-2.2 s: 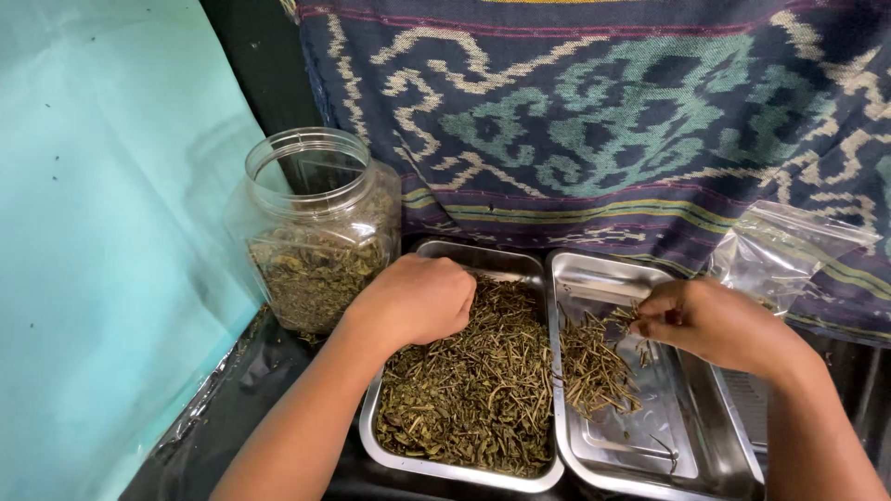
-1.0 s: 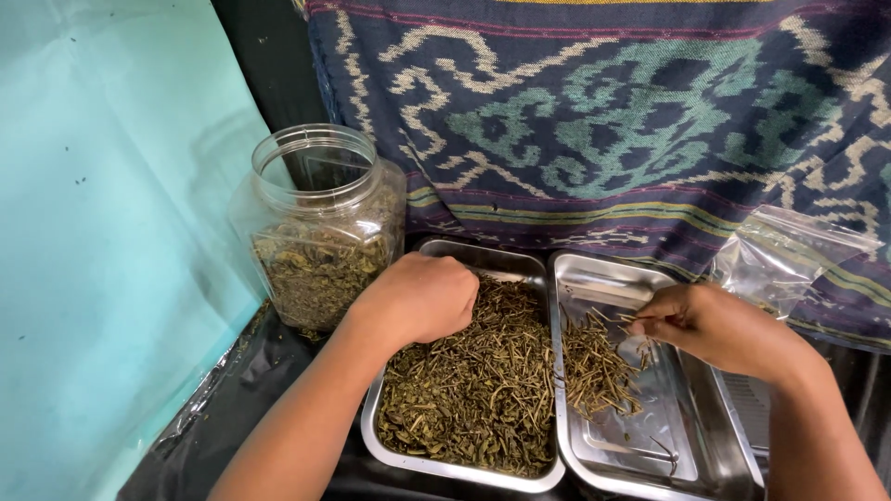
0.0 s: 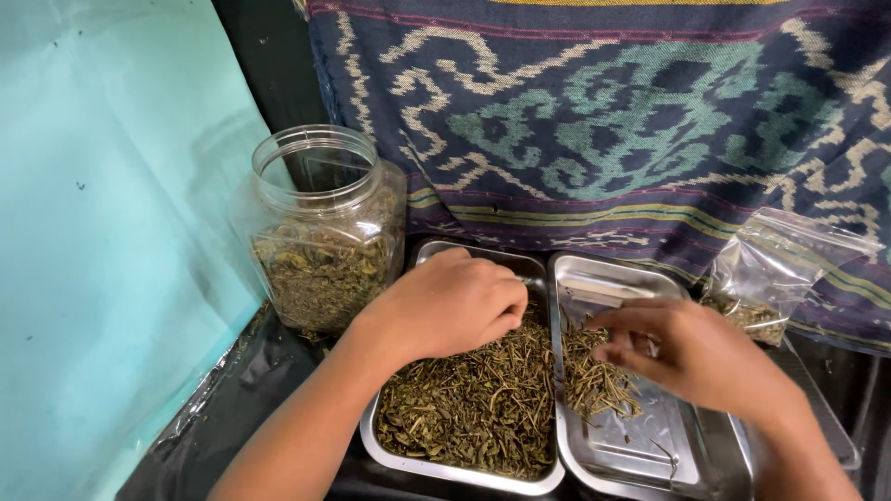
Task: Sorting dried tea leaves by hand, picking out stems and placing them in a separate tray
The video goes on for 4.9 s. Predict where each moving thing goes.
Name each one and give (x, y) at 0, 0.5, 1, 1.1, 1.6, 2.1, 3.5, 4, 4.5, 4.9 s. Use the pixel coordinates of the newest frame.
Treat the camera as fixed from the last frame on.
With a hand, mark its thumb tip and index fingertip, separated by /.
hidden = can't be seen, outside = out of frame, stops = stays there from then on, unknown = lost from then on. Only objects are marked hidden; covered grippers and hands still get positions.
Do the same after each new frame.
short brown tea stem: hidden hidden hidden hidden hidden hidden (580, 320) (600, 321) hidden hidden
left hand: (519, 320)/(505, 324) (545, 337)/(529, 335) (503, 330)/(495, 338) (479, 338)/(453, 348) (465, 298)/(466, 303) (454, 296)/(449, 307) (574, 318)/(563, 318) (574, 330)/(564, 321) (468, 290)/(447, 299) (444, 305)/(447, 304)
right hand: (599, 359)/(587, 335) (564, 359)/(563, 360) (630, 347)/(622, 340) (627, 346)/(642, 336) (623, 354)/(615, 325) (626, 361)/(614, 321) (579, 340)/(563, 333) (605, 336)/(595, 335) (632, 345)/(625, 310) (625, 352)/(616, 315)

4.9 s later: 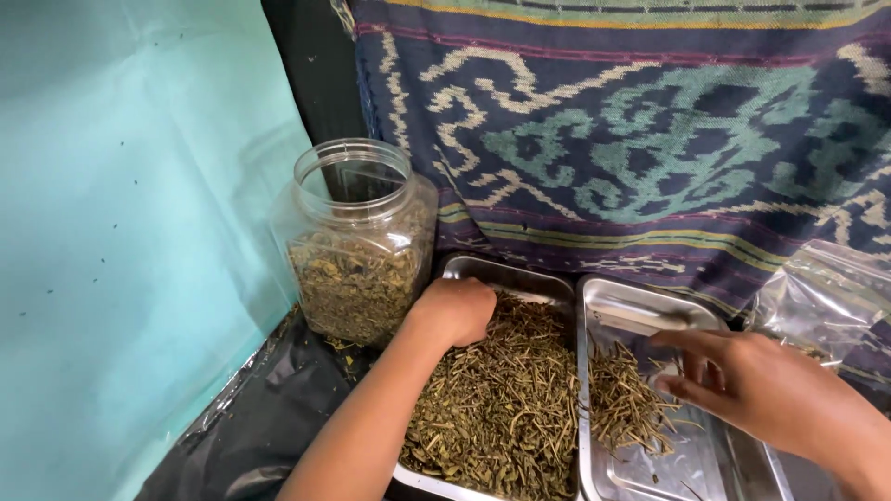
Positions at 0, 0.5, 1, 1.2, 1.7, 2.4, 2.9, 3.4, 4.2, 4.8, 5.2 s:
left hand: (469, 322)/(471, 320) (534, 340)/(508, 353) (599, 371)/(572, 375) (600, 370)/(560, 384) (479, 329)/(481, 330) (521, 346)/(502, 363) (577, 367)/(561, 380) (579, 393)/(561, 393) (499, 324)/(489, 332) (487, 347)/(483, 328) (510, 337)/(490, 340)
right hand: (657, 384)/(649, 345) (644, 389)/(634, 348) (618, 394)/(625, 381) (631, 399)/(642, 402) (678, 419)/(655, 359) (628, 406)/(622, 358) (600, 408)/(606, 392) (618, 414)/(610, 395) (673, 408)/(659, 359) (667, 412)/(656, 361) (664, 416)/(649, 356)

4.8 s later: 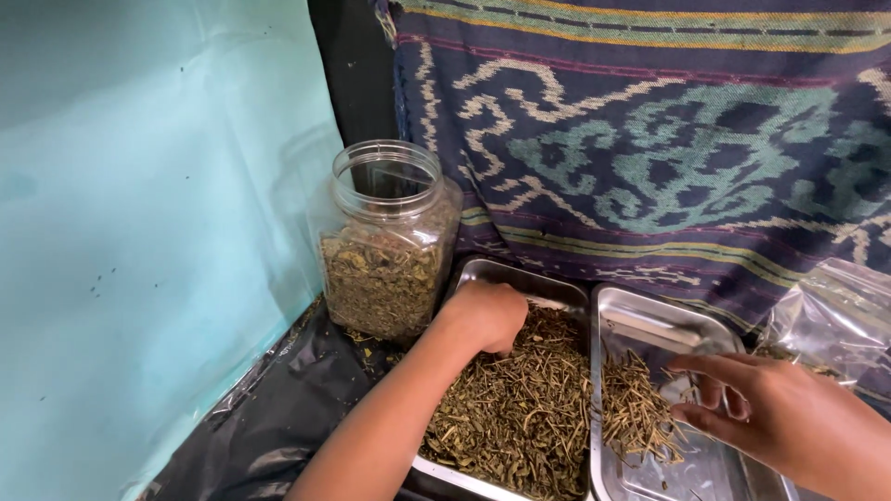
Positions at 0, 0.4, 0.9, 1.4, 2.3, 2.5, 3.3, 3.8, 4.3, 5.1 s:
short brown tea stem: hidden hidden hidden hidden hidden hidden (569, 343) (606, 375) hidden hidden
left hand: (502, 347)/(499, 329) (526, 337)/(508, 338) (627, 370)/(626, 373) (656, 382)/(643, 384) (511, 363)/(498, 336) (512, 359)/(497, 348) (566, 364)/(559, 347) (612, 396)/(582, 373) (513, 310)/(498, 334) (519, 301)/(500, 307)
right hand: (678, 419)/(668, 370) (675, 422)/(662, 364) (646, 418)/(648, 389) (651, 405)/(650, 399) (711, 386)/(709, 370) (694, 396)/(695, 362) (638, 403)/(636, 366) (618, 394)/(618, 373) (681, 399)/(683, 373) (681, 418)/(663, 365)

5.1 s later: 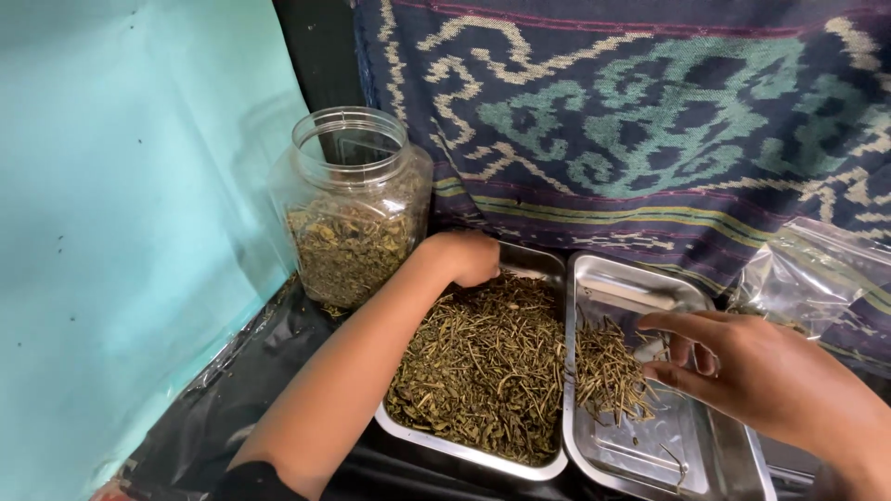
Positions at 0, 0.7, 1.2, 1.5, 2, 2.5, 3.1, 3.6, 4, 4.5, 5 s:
pale tea stem: hidden hidden hidden hidden (517, 302) (556, 334) (573, 325) (646, 319) hidden hidden hidden
left hand: (498, 272)/(480, 278) (505, 297)/(463, 301) (487, 290)/(492, 277) (452, 293)/(458, 297) (509, 306)/(487, 319) (541, 334)/(511, 338) (471, 294)/(472, 317) (510, 319)/(482, 320) (483, 306)/(475, 318) (482, 307)/(485, 332) (476, 298)/(483, 317)
right hand: (650, 376)/(635, 327) (641, 378)/(628, 326) (642, 376)/(627, 324) (643, 377)/(628, 325) (613, 368)/(606, 323) (557, 360)/(561, 333) (589, 346)/(591, 331) (668, 334)/(666, 328) (670, 338)/(666, 328) (653, 356)/(645, 327) (647, 358)/(640, 330)

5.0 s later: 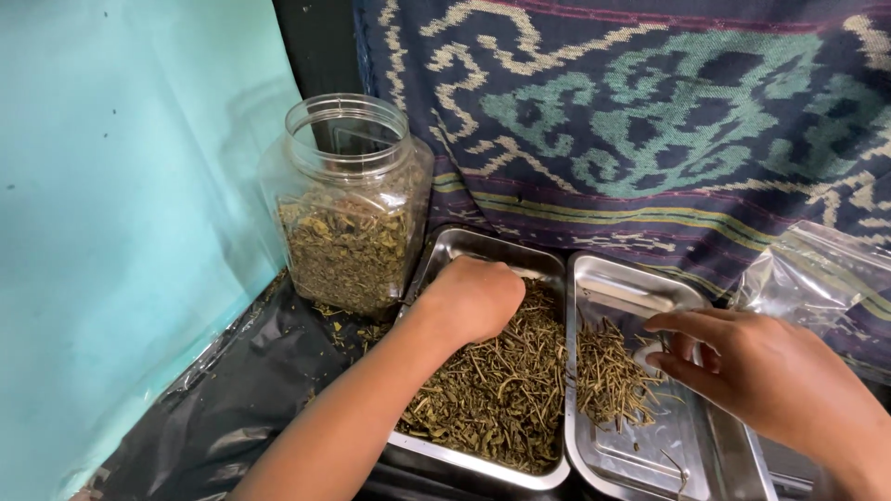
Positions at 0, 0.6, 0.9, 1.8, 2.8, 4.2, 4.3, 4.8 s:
left hand: (477, 300)/(483, 320) (484, 297)/(489, 322) (492, 298)/(494, 323) (587, 349)/(566, 333) (502, 310)/(475, 308) (499, 301)/(478, 302) stops
right hand: (654, 365)/(646, 336) (642, 371)/(634, 338) (620, 378)/(618, 342) (606, 374)/(613, 352) (635, 367)/(628, 330) (524, 357)/(517, 334) (508, 353)/(499, 334) (531, 339)/(522, 329)

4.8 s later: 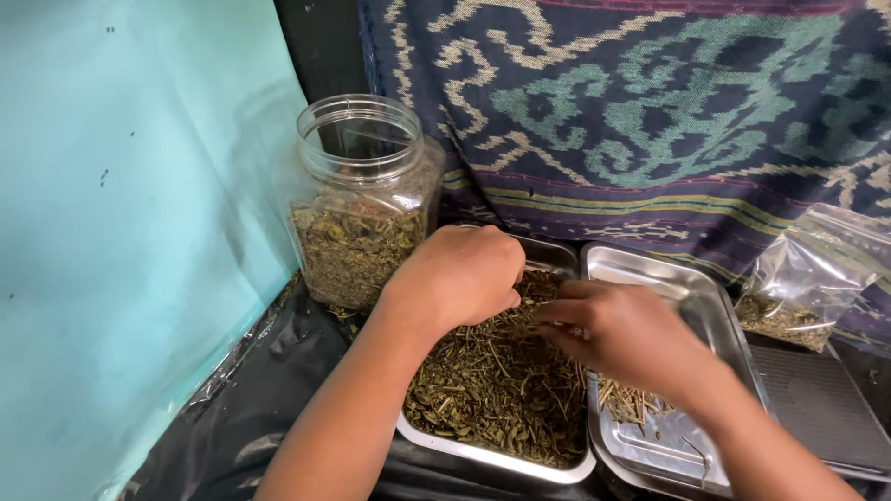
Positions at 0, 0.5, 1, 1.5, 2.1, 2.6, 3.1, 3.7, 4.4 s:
pinch of dried tea leaves: hidden hidden hidden hidden (467, 137) (379, 140) hidden hidden hidden
left hand: (516, 295)/(493, 298) (492, 310)/(498, 339) (432, 327)/(442, 353) (429, 334)/(440, 361) (465, 144)/(454, 143) (373, 134)/(350, 182) (502, 266)/(510, 237) (524, 322)/(493, 324) (534, 334)/(499, 325)
right hand: (548, 334)/(539, 324) (642, 347)/(637, 314) (636, 357)/(624, 317) (632, 364)/(621, 321) (627, 366)/(612, 318) (622, 367)/(610, 322) (611, 371)/(598, 329) (525, 385)/(529, 353) (527, 386)/(528, 370)

